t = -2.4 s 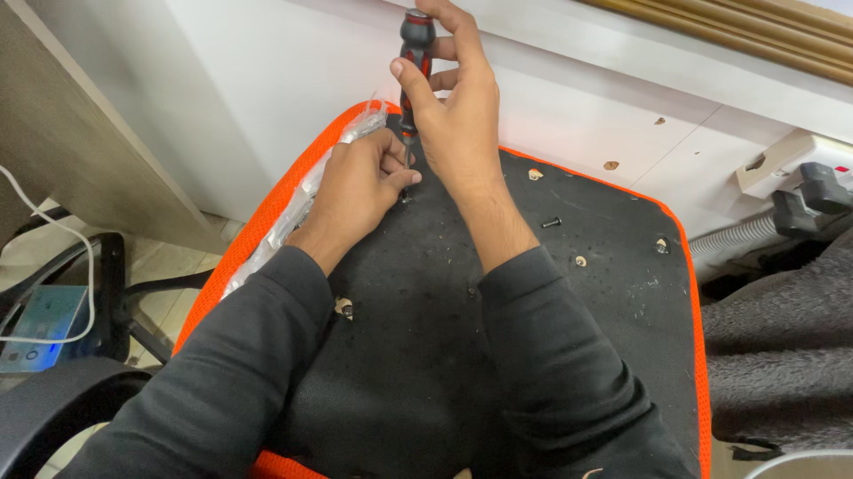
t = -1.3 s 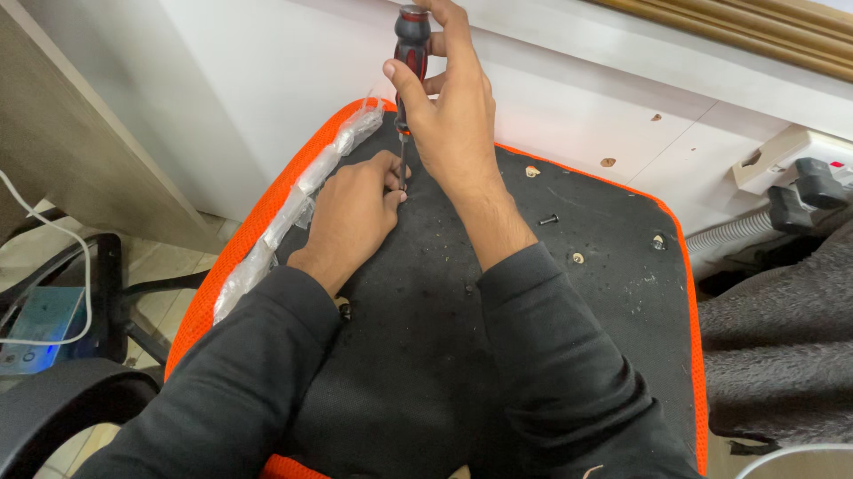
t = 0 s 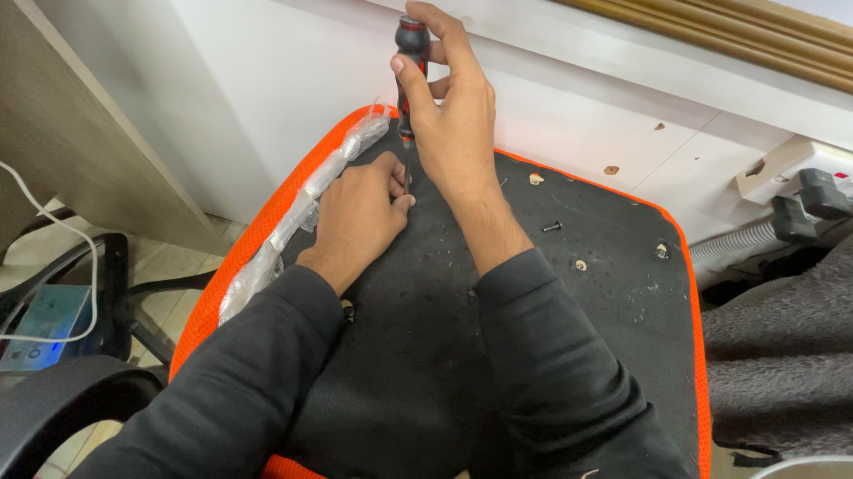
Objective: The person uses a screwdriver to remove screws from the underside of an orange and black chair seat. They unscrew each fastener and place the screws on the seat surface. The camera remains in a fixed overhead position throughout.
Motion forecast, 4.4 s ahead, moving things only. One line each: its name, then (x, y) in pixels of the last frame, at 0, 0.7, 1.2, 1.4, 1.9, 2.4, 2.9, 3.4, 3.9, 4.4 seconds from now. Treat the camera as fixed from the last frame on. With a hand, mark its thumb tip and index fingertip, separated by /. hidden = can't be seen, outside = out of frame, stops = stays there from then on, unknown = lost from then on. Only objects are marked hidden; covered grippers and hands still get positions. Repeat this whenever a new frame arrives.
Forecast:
red and black screwdriver: (408, 98) (429, 100) (416, 99) (418, 102) (408, 99) (419, 100) (426, 100) (410, 104) (409, 99) (429, 95)
right hand: (398, 61)/(417, 1) (428, 56)/(454, 13) (410, 60)/(433, 11) (402, 60)/(430, 16) (407, 66)/(424, 7) (400, 61)/(433, 16) (426, 61)/(447, 17) (387, 53)/(406, 24) (391, 48)/(406, 10) (428, 26)/(430, 30)

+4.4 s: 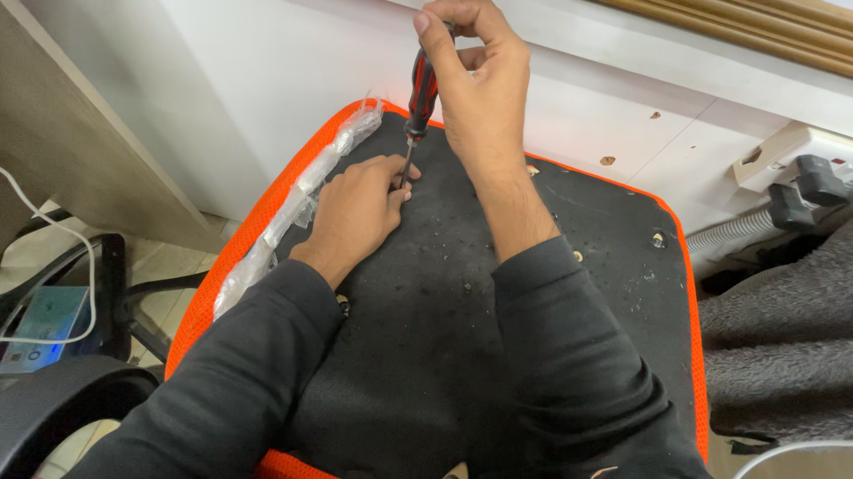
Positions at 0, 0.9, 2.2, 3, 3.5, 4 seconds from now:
red and black screwdriver: (424, 90) (401, 94) (435, 105) (515, 147) (505, 173) (494, 179)
small black screw: hidden hidden hidden (431, 195) (409, 198) (402, 195)
left hand: (408, 192)/(411, 179) (411, 194)/(406, 186) (399, 194)/(413, 170) (397, 202)/(391, 199) (403, 210)/(397, 199) (403, 212)/(394, 200)
right hand: (422, 20)/(424, 24) (387, 37)/(387, 25) (445, 57)/(483, 6) (507, 120)/(516, 112) (490, 153)/(510, 138) (465, 168)/(482, 151)

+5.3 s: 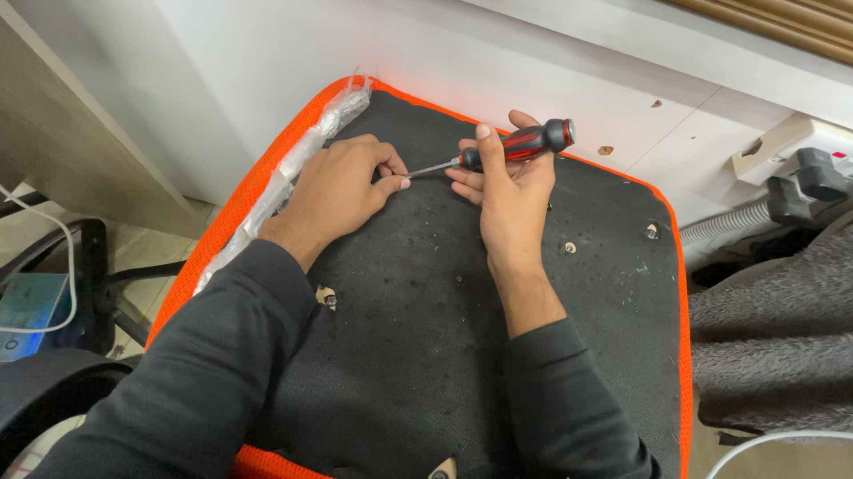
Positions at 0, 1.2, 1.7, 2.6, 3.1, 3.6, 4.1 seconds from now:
red and black screwdriver: (501, 150) (491, 153) (490, 153) (496, 156) (495, 156) (474, 144) (423, 83)
left hand: (404, 183)/(395, 181) (400, 189)/(396, 181) (401, 186)/(392, 178) (391, 183)/(396, 167) (400, 201)/(406, 152) (393, 191)/(401, 168) (396, 170)/(394, 169)
right hand: (488, 128)/(511, 117) (469, 135)/(494, 109) (469, 137)/(491, 114) (483, 136)/(507, 113) (476, 139)/(495, 115) (446, 128)/(473, 91) (394, 92)/(421, 59)

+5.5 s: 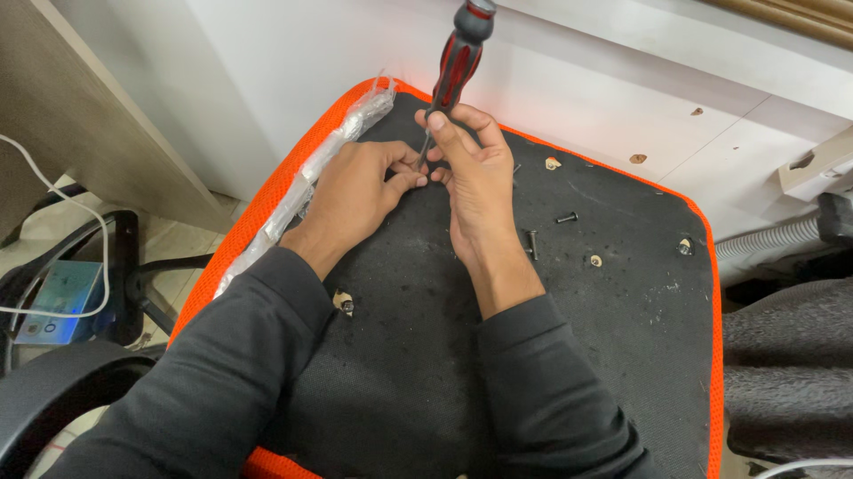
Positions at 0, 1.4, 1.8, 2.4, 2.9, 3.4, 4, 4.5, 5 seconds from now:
red and black screwdriver: (452, 75) (437, 76) (452, 83) (437, 74) stops
left hand: (421, 175)/(418, 171) (414, 173)/(417, 168) (419, 182)/(411, 174) (421, 149)/(428, 147) (412, 120)/(400, 51) (427, 76)/(448, 40) (430, 97)/(449, 58) (451, 104)/(434, 64) (438, 114)/(433, 75)
right hand: (434, 116)/(444, 108) (415, 119)/(416, 109) (421, 106)/(442, 94) (417, 99)/(442, 79) (417, 94)/(445, 83) (413, 132)/(424, 121) (406, 153)/(415, 150) (402, 167)/(411, 159) (404, 172)/(415, 154)

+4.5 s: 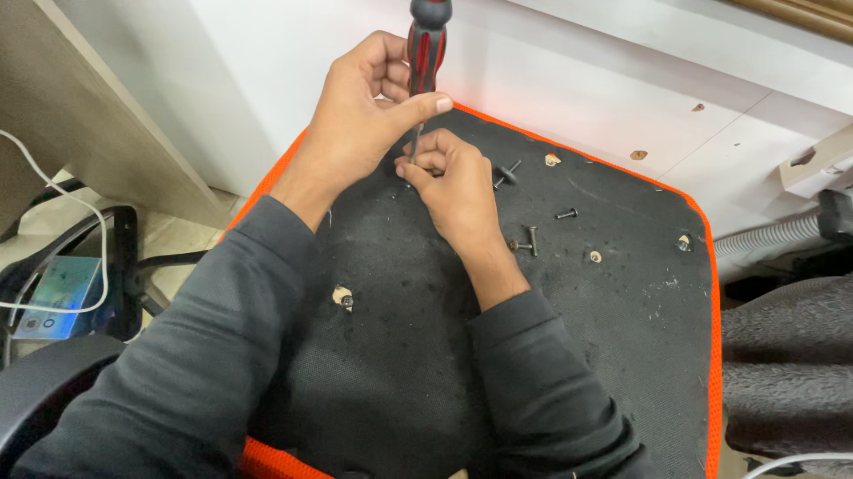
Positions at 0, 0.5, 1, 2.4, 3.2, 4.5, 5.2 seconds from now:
red and black screwdriver: (424, 72) (430, 72) (432, 71) (443, 74) (396, 71) (510, 125) (503, 124)
left hand: (448, 100)/(431, 60) (435, 110)/(429, 72) (431, 111)/(438, 82) (443, 108)/(448, 87) (435, 127)/(421, 107) (415, 187)/(411, 182) (414, 190)/(412, 180)
right hand: (398, 164)/(408, 156) (401, 168)/(412, 151) (404, 165)/(409, 147) (405, 164)/(417, 153) (444, 117)/(482, 78) (479, 107)/(503, 87) (472, 111)/(491, 91)

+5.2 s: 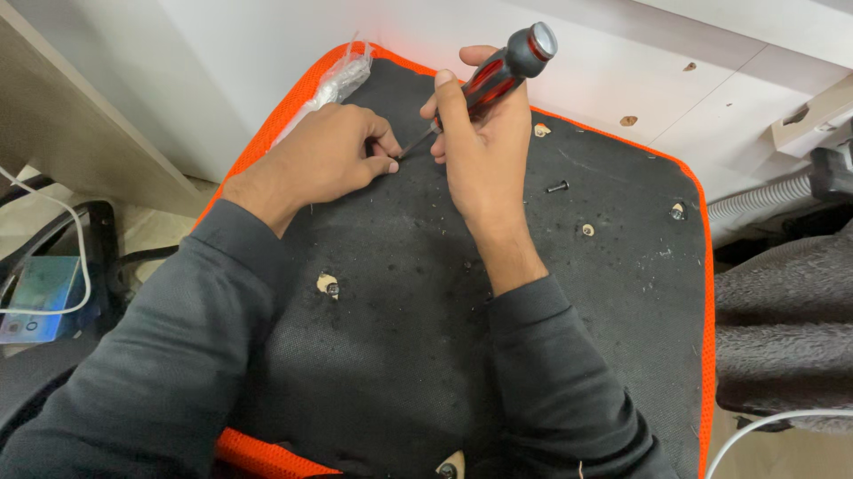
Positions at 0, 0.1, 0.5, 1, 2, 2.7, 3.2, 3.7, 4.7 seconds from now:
red and black screwdriver: (480, 90) (478, 89) (454, 86) (433, 71) (427, 73) (414, 70) (406, 50) stops
left hand: (392, 166)/(389, 156) (394, 164)/(395, 151) (394, 163)/(396, 148) (401, 159)/(398, 148) (395, 157)/(394, 144) (396, 162)/(390, 147) (395, 158)/(392, 144) (399, 159)/(386, 148) (407, 140)/(400, 134)
right hand: (446, 76)/(466, 55) (443, 73)/(463, 52) (413, 64)/(457, 28) (395, 66)/(436, 15) (383, 66)/(420, 41) (364, 75)/(406, 49) (391, 70)/(431, 18) (384, 69)/(412, 60) (398, 80)/(408, 66)

